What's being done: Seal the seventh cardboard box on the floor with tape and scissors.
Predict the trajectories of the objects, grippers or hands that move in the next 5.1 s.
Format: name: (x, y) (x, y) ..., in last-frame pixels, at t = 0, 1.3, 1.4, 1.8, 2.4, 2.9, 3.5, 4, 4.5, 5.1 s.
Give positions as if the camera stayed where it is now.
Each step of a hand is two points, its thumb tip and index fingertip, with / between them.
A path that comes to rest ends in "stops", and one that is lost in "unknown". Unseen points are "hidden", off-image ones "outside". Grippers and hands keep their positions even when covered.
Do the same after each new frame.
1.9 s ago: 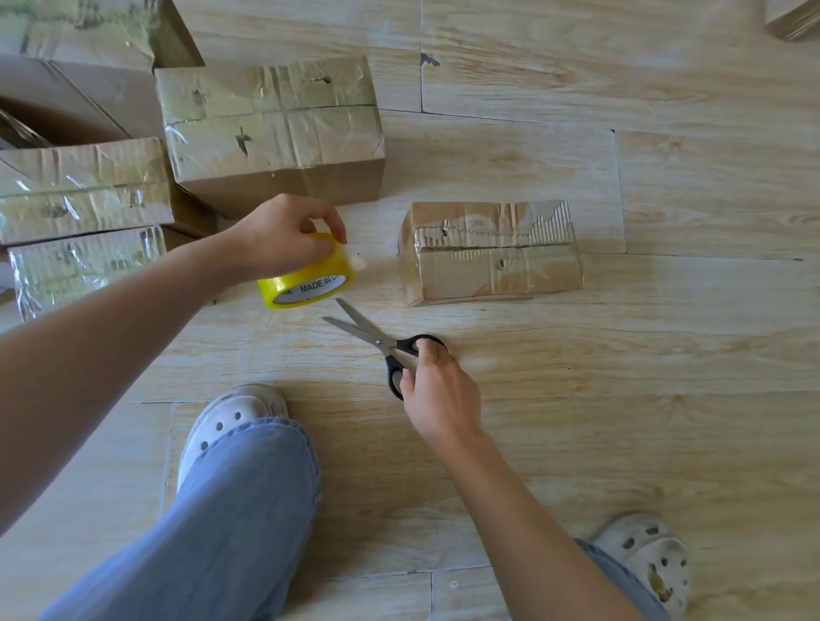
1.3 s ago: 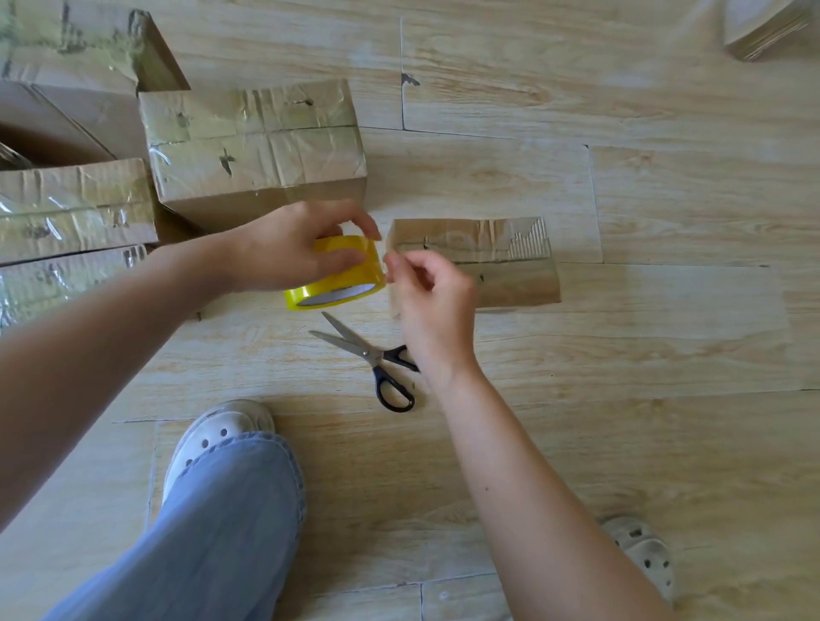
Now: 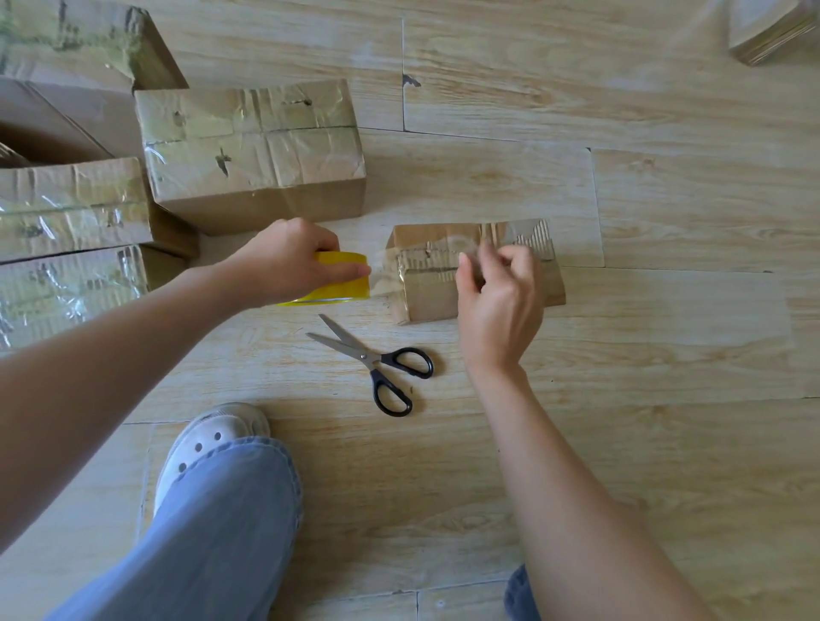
yellow tape roll: (325, 279) (325, 281) (325, 280) (327, 281) (321, 285) (318, 242) (299, 207) (348, 232) (397, 245) (404, 262)
medium oblong cardboard box: (474, 270) (474, 270) (474, 270) (470, 270) (468, 269) (466, 253) (487, 257) (516, 264) (547, 274) (526, 235)
left hand: (367, 265)/(324, 278) (370, 267)/(327, 277) (370, 266)/(326, 278) (372, 267)/(327, 278) (373, 269)/(328, 282) (354, 236)/(307, 246) (357, 192)/(334, 189) (410, 222)/(382, 222) (460, 237)/(424, 239) (465, 254)/(429, 254)
right hand: (467, 256)/(489, 238) (456, 283)/(487, 230) (462, 280)/(500, 227) (456, 277)/(538, 222) (378, 349)/(389, 215) (404, 309)/(431, 191) (483, 310)/(549, 185) (530, 329)/(590, 200) (557, 344)/(621, 219) (501, 318)/(456, 166)

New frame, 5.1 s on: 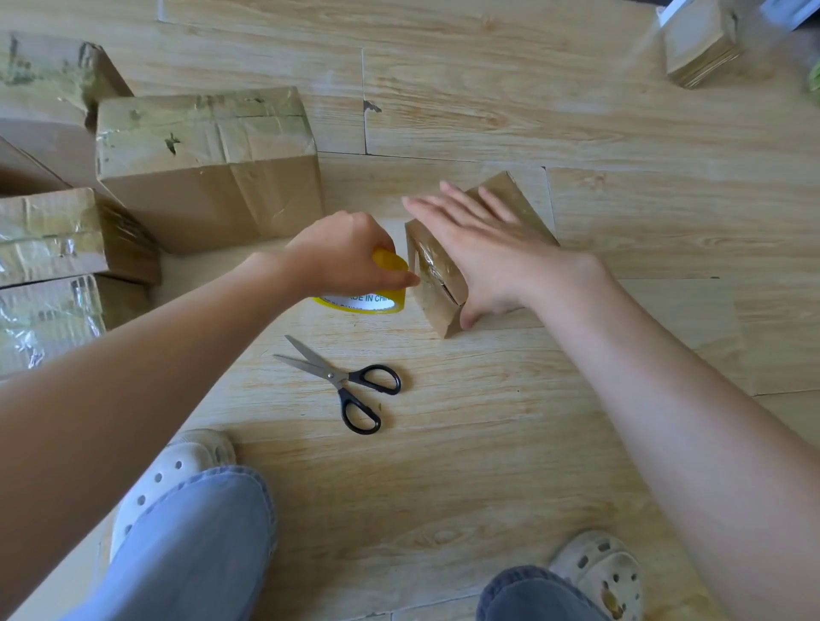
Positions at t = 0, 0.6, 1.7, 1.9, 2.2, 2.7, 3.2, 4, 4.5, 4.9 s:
yellow tape roll: (363, 282) (351, 258) (288, 245) (285, 259) (284, 272) (291, 280) (297, 296) (302, 235) (276, 230) (267, 248)
medium oblong cardboard box: (478, 252) (439, 241) (435, 307) (434, 310) (434, 312) (433, 312) (433, 314) (406, 263) (398, 269) (412, 275)
left hand: (421, 272)/(388, 273) (353, 271)/(319, 277) (340, 258)/(285, 242) (341, 265)/(296, 258) (343, 274)/(302, 270) (348, 283)/(306, 276) (348, 295)/(306, 291) (313, 267)/(323, 208) (301, 268)/(299, 206) (304, 281)/(309, 224)
right hand: (458, 332)/(408, 189) (430, 302)/(451, 177) (476, 372)/(510, 272) (476, 376)/(508, 278) (475, 380)/(506, 283) (475, 378)/(508, 278) (351, 372)/(377, 239) (360, 307)/(397, 191) (396, 314)/(435, 195) (423, 331)/(445, 210)

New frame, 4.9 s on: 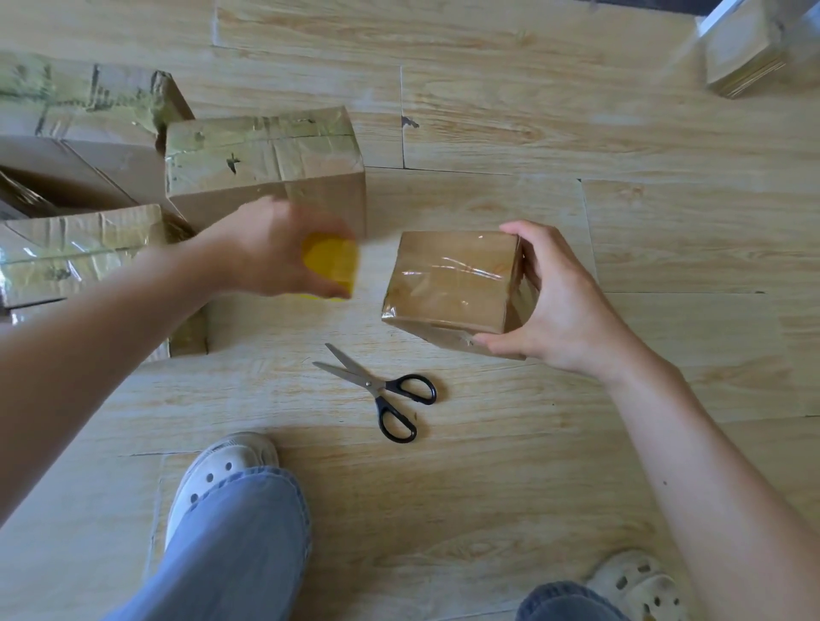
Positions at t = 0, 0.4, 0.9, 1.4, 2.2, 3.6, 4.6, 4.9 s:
yellow tape roll: (320, 262) (369, 278) (394, 284) (401, 260) (381, 256) (411, 259) (388, 256) (383, 257)
black-handled scissors: (375, 385) (375, 385) (375, 385) (375, 385) (375, 385) (377, 386) (463, 355) (497, 352)
medium oblong cardboard box: (457, 289) (504, 298) (523, 303) (493, 289) (475, 298) (473, 280) stops
left hand: (355, 294)/(358, 239) (401, 307)/(400, 251) (424, 311)/(426, 260) (430, 306)/(427, 234) (413, 292)/(411, 230) (471, 290)/(467, 232) (455, 242)/(444, 230) (447, 238)/(442, 226)
right hand: (469, 345)/(493, 227) (528, 358)/(548, 244) (543, 367)/(563, 250) (451, 343)/(491, 225) (483, 352)/(523, 234) (400, 411)/(404, 376) (466, 385)/(440, 393) (498, 371)/(474, 390)

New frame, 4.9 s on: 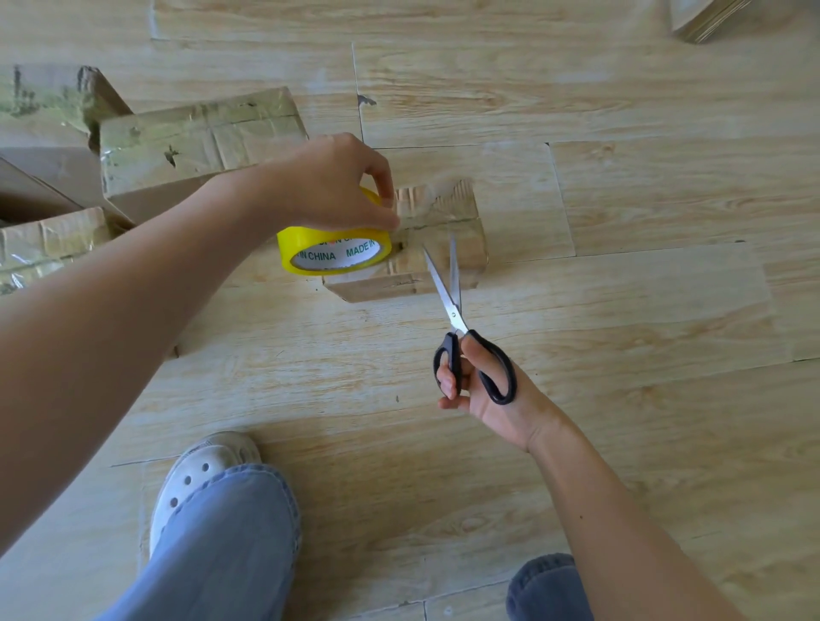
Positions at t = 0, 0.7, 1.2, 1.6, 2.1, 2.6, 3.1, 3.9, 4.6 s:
yellow tape roll: (336, 238) (334, 239) (341, 234) (348, 224) (333, 233) (286, 319) (298, 319) (287, 325) (287, 325)
black-handled scissors: (459, 323) (446, 283) (457, 291) (451, 286) (432, 349) (403, 368) (391, 359) stops
medium oblong cardboard box: (406, 241) (406, 241) (406, 241) (406, 241) (406, 241) (406, 241) (406, 241) (345, 213) (170, 184)
left hand: (400, 212)/(394, 200) (405, 226)/(396, 211) (402, 192)/(353, 196) (385, 207)/(356, 188) (349, 238)/(358, 171) (286, 341)/(275, 331) (334, 348)/(306, 330) (303, 227)/(313, 223) (108, 182)/(134, 191)
right hand: (459, 342)/(444, 365) (431, 305)/(442, 338) (434, 304)/(455, 325) (428, 304)/(458, 321) (412, 383)/(455, 361) (412, 388)/(431, 361) (441, 312)/(459, 306) (418, 188)/(416, 203) (262, 171)/(282, 175)

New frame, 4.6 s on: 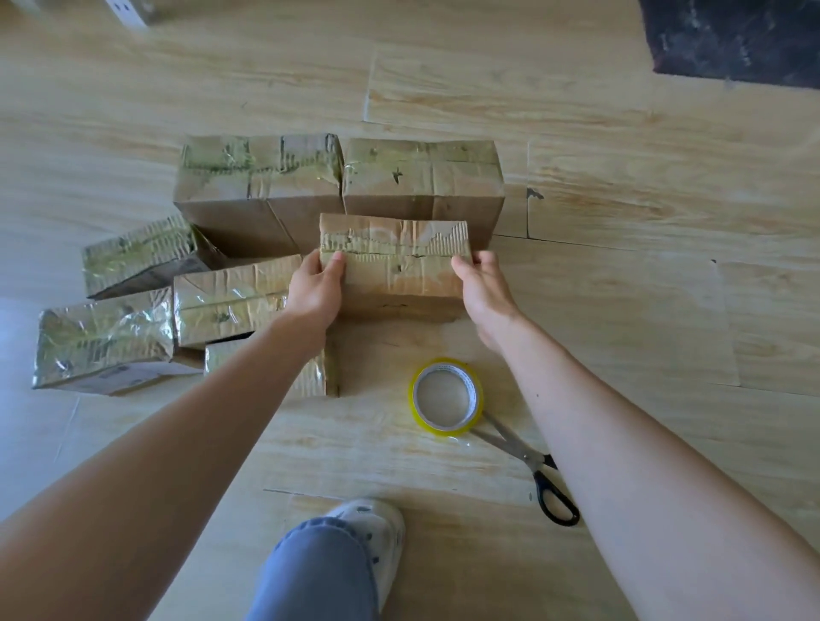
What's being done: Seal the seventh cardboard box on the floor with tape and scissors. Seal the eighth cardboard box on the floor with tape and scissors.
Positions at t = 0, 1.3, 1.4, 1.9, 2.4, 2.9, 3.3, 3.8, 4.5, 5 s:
medium oblong cardboard box: (395, 262) (364, 264) stops
left hand: (337, 248)/(346, 254) (468, 50)/(468, 64) outside unknown
right hand: (455, 255)/(462, 257) (633, 64)/(605, 102) outside unknown

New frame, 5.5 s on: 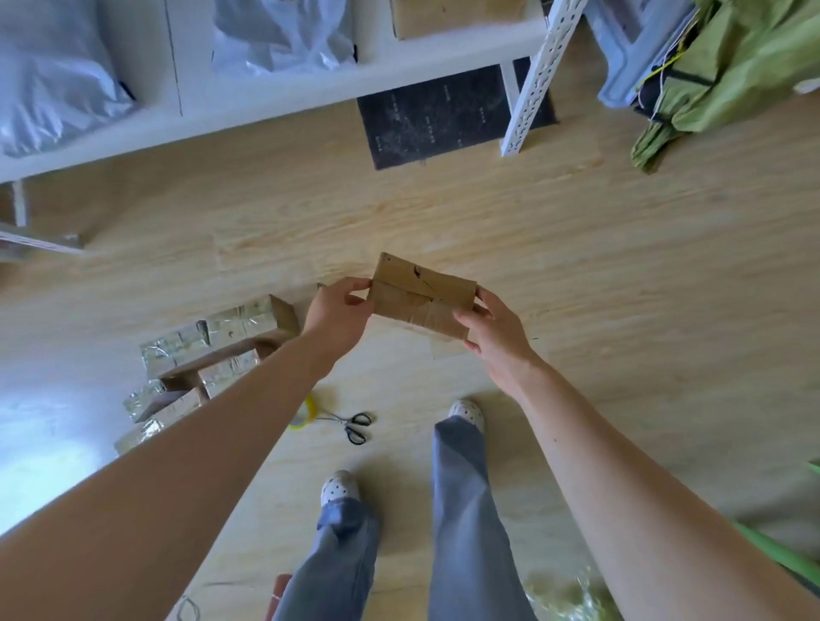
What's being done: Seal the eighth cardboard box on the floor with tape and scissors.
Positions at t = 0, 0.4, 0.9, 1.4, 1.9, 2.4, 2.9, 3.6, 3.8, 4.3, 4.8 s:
small cardboard box: (423, 297) (339, 379) (314, 428) (325, 419) (341, 397) stops
left hand: (368, 296)/(371, 279) (285, 373)/(283, 368) (272, 427)/(261, 429) (292, 416)/(290, 410) (319, 397)/(315, 380) (325, 387)/(324, 369) (318, 390)/(314, 371) (294, 424)/(299, 415) (291, 423)/(295, 416) (292, 418)/(295, 408) (292, 417)/(297, 409)
right hand: (452, 309)/(462, 283) (363, 395)/(377, 365) (335, 445)/(347, 416) (343, 431)/(351, 411) (352, 409)/(360, 392) (353, 396)/(363, 380) (352, 396)/(373, 377) (313, 429)/(318, 419) (307, 422)/(311, 416) (307, 414)/(308, 409) (303, 411)/(304, 412)

